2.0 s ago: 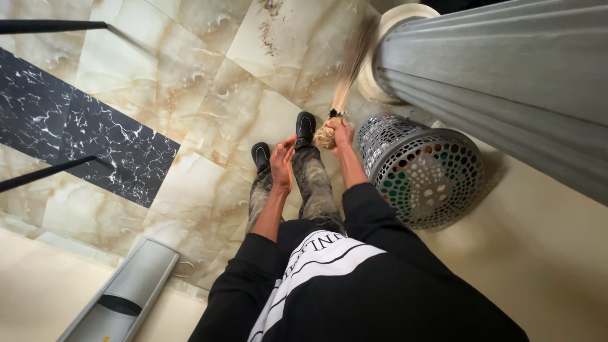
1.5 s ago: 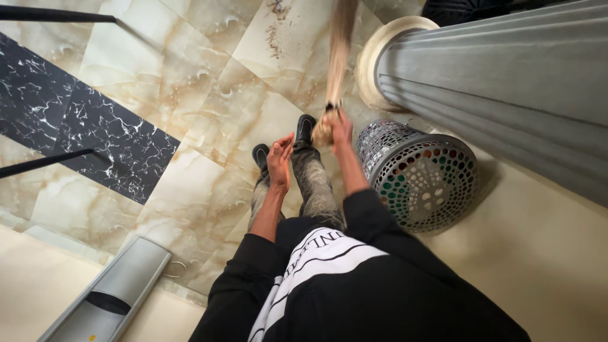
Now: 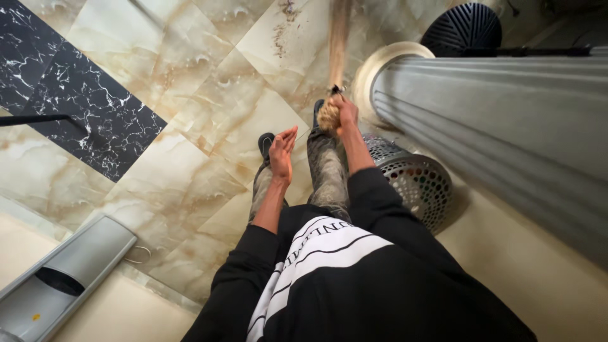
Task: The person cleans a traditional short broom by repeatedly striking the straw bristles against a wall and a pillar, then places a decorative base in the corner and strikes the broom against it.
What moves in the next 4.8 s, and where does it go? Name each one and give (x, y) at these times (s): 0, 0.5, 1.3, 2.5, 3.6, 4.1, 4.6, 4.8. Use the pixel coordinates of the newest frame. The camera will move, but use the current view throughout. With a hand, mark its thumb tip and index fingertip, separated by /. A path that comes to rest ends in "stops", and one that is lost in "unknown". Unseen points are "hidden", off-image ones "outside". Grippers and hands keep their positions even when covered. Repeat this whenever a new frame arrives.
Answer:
short straw broom: (336, 65) (342, 60) (348, 109) (363, 62) (352, 53) (373, 55) (364, 78) (379, 56)
left hand: (277, 136)/(291, 130) (295, 126)/(308, 121) (306, 125)/(319, 122) (298, 131)/(309, 125) (297, 119)/(309, 114) (303, 120)/(314, 116) stops
right hand: (330, 98)/(330, 94) (335, 95)/(335, 92) (362, 146)/(367, 136) (364, 110)/(375, 95) (361, 115)/(367, 98) (378, 98)/(374, 97) (371, 127)/(375, 118) (381, 99)/(376, 96)

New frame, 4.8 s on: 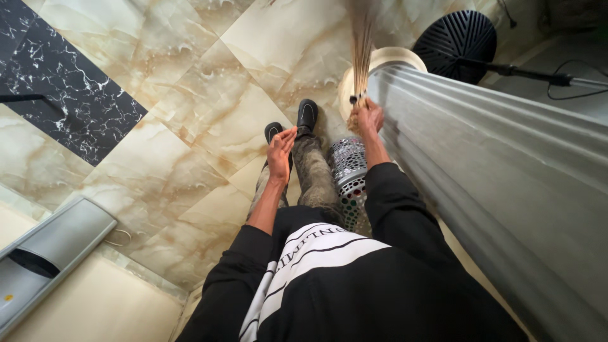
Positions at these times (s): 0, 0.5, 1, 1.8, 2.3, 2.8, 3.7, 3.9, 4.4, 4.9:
short straw broom: (361, 68) (344, 81) (326, 104) (344, 95) (279, 86) (291, 71) (277, 59) (270, 56) (287, 59) (289, 42)
left hand: (276, 136)/(290, 130) (278, 135)/(293, 131) (277, 134)/(292, 129) (273, 130)/(289, 127) (262, 130)/(277, 122) (248, 117)/(264, 111) (231, 108)/(249, 105) (229, 105)/(249, 101) (227, 94)/(247, 92) (240, 73)/(261, 73)
right hand: (359, 112)/(355, 107) (347, 126)/(348, 123) (338, 156)/(346, 141) (348, 143)/(353, 134) (300, 151)/(304, 119) (305, 122)/(310, 112) (289, 111)/(295, 97) (285, 122)/(294, 101) (301, 109)/(304, 102) (306, 112)/(314, 93)

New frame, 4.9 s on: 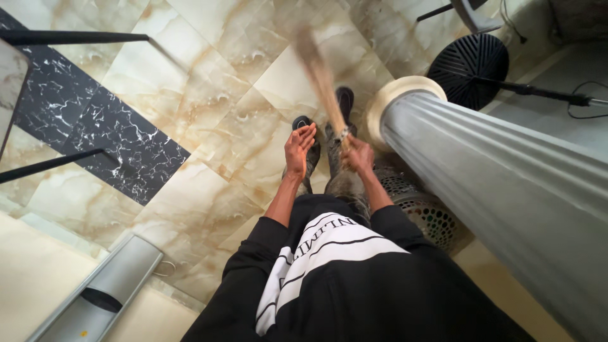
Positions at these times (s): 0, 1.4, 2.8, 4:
short straw broom: (326, 95) (378, 49) (344, 37) outside
left hand: (293, 132)/(307, 127) (322, 108)/(332, 106) (310, 87)/(321, 84) (273, 50)/(289, 50)
right hand: (344, 153)/(350, 135) (374, 106)/(385, 91) (355, 83)/(352, 83) (332, 61)/(337, 45)

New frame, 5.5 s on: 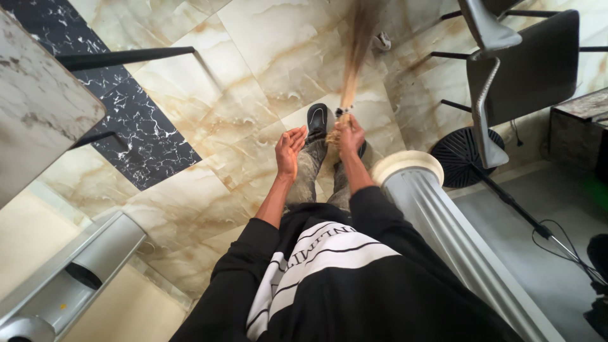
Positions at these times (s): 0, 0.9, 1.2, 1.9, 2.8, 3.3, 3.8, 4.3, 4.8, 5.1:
short straw broom: (351, 80) (347, 46) (324, 56) (353, 34) outside (289, 18) (258, 1) (333, 7) (329, 75) (346, 116)
left hand: (284, 133)/(297, 130) (281, 118)/(296, 114) (287, 117)/(302, 114) (276, 95)/(291, 91) (228, 55)/(249, 55) (226, 39)/(250, 41) (228, 37)/(251, 40) (231, 36)/(254, 41) (301, 60)/(318, 77) (335, 107)/(343, 125)
right hand: (340, 123)/(346, 116) (334, 90)/(345, 79) (329, 126)/(337, 111) (338, 103)/(351, 89) (300, 48)/(310, 36) (296, 74)/(300, 64) (282, 67)/(286, 53) (317, 46)/(324, 42) (337, 98)/(327, 87) (352, 140)/(343, 127)

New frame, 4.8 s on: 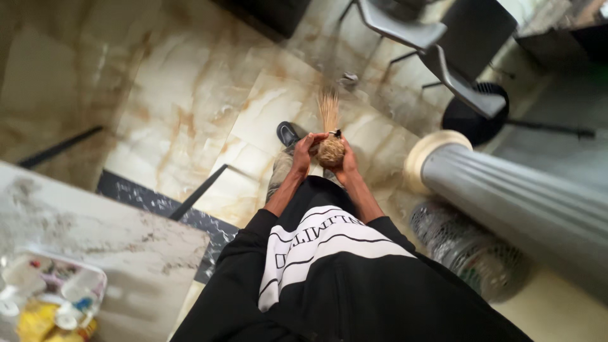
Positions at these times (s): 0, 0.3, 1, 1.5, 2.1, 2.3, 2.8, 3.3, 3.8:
short straw broom: (330, 128) (357, 146) (413, 199) (437, 208) (462, 207) (465, 207) (465, 204) (458, 198) (458, 198)
left hand: (310, 133)/(325, 135) (348, 146)/(359, 153) (423, 195)/(419, 198) (453, 203)/(446, 207) (482, 205)/(479, 205) (487, 207)/(479, 206) (481, 204)/(472, 200) (455, 198)/(456, 202) (432, 177)/(432, 182)
right hand: (344, 139)/(333, 136) (371, 158)/(360, 154) (434, 213)/(428, 203) (453, 221)/(444, 211) (475, 217)/(466, 211) (479, 217)/(470, 211) (478, 221)/(470, 215) (464, 228)/(455, 219) (450, 195)/(438, 187)

